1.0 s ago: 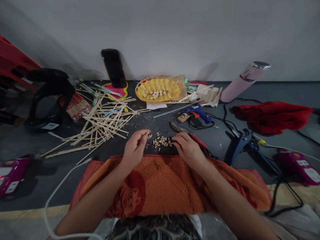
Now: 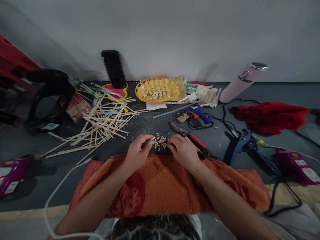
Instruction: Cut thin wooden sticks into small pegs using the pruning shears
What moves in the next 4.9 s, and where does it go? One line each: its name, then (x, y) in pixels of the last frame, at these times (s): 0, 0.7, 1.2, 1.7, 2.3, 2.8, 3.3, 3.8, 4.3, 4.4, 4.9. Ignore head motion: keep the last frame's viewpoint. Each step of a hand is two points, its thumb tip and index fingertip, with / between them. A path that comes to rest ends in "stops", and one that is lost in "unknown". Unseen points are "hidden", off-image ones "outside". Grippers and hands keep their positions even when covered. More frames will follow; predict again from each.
short thin wooden stick: (152, 139) (153, 147) (155, 150) (154, 151) (155, 149) (160, 149) (162, 152) stops
small wooden peg: (167, 144) (162, 152) (164, 153) (164, 154) (163, 155) (164, 151) stops
left hand: (152, 141)/(155, 139) (162, 152)/(160, 156) (162, 153)/(161, 156) (162, 153)/(162, 155) (163, 154)/(159, 159) (161, 150)/(164, 155) (163, 153)/(162, 160) (161, 154)/(160, 163) (161, 155)/(162, 149) (161, 155)/(162, 152) (160, 153)/(161, 155)
right hand: (170, 143)/(169, 144) (166, 152)/(163, 151) (167, 152)/(166, 154) (168, 152)/(164, 154) (165, 157)/(163, 154) (167, 152)/(165, 152) (165, 153)/(165, 154) (166, 155)/(165, 156) (167, 150)/(167, 154) (167, 149)/(167, 154) (165, 153)/(164, 153)

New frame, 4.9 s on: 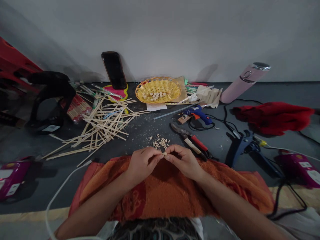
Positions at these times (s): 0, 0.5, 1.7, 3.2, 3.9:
short thin wooden stick: (162, 154) (162, 153) (161, 149) (164, 153) (157, 146)
small wooden peg: (165, 154) (165, 153) (166, 148) hidden hidden
left hand: (161, 155)/(161, 157) (160, 155)/(162, 156) (158, 151)/(159, 152) (161, 155)/(163, 158) (155, 147)/(156, 150)
right hand: (166, 155)/(165, 156) (166, 154)/(165, 155) (169, 149)/(167, 149) (172, 149)/(172, 156) (173, 150)/(169, 149)

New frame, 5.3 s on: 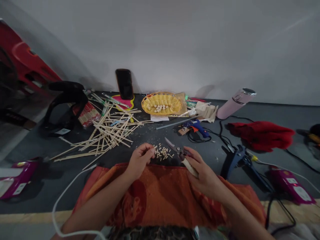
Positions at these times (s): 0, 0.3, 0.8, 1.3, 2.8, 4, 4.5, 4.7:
pruning shears with red and white handles: (184, 157) (178, 157) (176, 161) stops
short thin wooden stick: (155, 147) (154, 146) (154, 150) (154, 153) (155, 153) (154, 154) stops
left hand: (154, 149)/(153, 152) (153, 148)/(153, 150) (155, 149)/(155, 152) (158, 154)/(156, 158) stops
right hand: (190, 171)/(179, 161) (187, 171)/(176, 157) (185, 175)/(174, 161) (179, 173)/(172, 162) (179, 163)/(174, 147) stops

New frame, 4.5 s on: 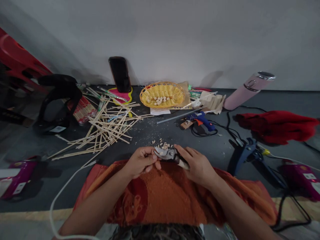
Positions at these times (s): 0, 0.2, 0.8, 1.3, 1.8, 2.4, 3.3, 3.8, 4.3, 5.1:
pruning shears with red and white handles: (176, 157) (176, 155) (176, 157) (178, 155) (188, 143) stops
short thin wooden stick: (154, 153) (154, 152) (153, 155) (155, 153) (158, 150) (160, 152) (163, 156) (163, 159) (165, 160) (164, 155)
left hand: (159, 155)/(159, 159) (159, 152)/(158, 157) (159, 156)/(159, 161) (160, 156)/(160, 159) (159, 151)/(160, 153) (158, 161)/(164, 167) (162, 157)/(163, 160) (165, 160)/(166, 161) (165, 161)/(165, 164) (162, 156)/(165, 157)
right hand: (182, 162)/(175, 146) (181, 161)/(176, 145) (181, 162)/(175, 147) (184, 161)/(177, 143) (189, 151)/(192, 138) (166, 162)/(167, 172) (170, 159)/(166, 166) (168, 162)/(169, 171) (169, 160)/(169, 166) (169, 158)/(169, 161)

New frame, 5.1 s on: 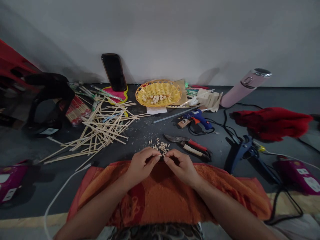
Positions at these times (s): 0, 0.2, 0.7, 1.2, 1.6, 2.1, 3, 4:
pruning shears with red and white handles: (185, 144) (185, 144) (185, 144) (185, 144) (186, 142) (192, 140) (171, 152) (168, 151)
short thin wooden stick: (160, 155) (161, 158) (161, 160) (153, 149) (150, 143) (153, 146) (148, 146) (148, 148)
left hand: (158, 156)/(161, 157) (159, 158)/(162, 157) (160, 159)/(163, 160) (153, 151)/(155, 151) (151, 147)/(154, 148) (152, 148)/(154, 148) (151, 148)/(150, 149) (153, 151)/(152, 151)
right hand: (165, 158)/(166, 161) (165, 160)/(163, 159) (165, 160)/(165, 164) (176, 151)/(175, 154) (187, 150)/(191, 146) (184, 150)/(185, 141) (180, 158)/(175, 157) (175, 157)/(170, 152)

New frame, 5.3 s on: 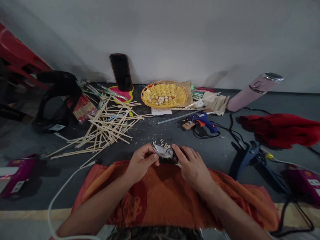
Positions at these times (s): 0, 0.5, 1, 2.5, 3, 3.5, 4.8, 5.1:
pruning shears with red and white handles: (174, 155) (186, 144) (191, 144) (193, 147) stops
left hand: (158, 154)/(155, 157) (156, 151)/(158, 149) (155, 149)/(156, 148) (156, 147)/(157, 147) (159, 155)/(160, 154) (163, 157)/(162, 158) (163, 157)/(164, 159) (164, 158)/(163, 160)
right hand: (184, 161)/(173, 146) (186, 151)/(188, 137) (192, 150)/(195, 138) (178, 150)/(174, 150) (167, 155)/(164, 152) (166, 157)/(163, 151) (165, 161)/(164, 158) (167, 158)/(166, 161)

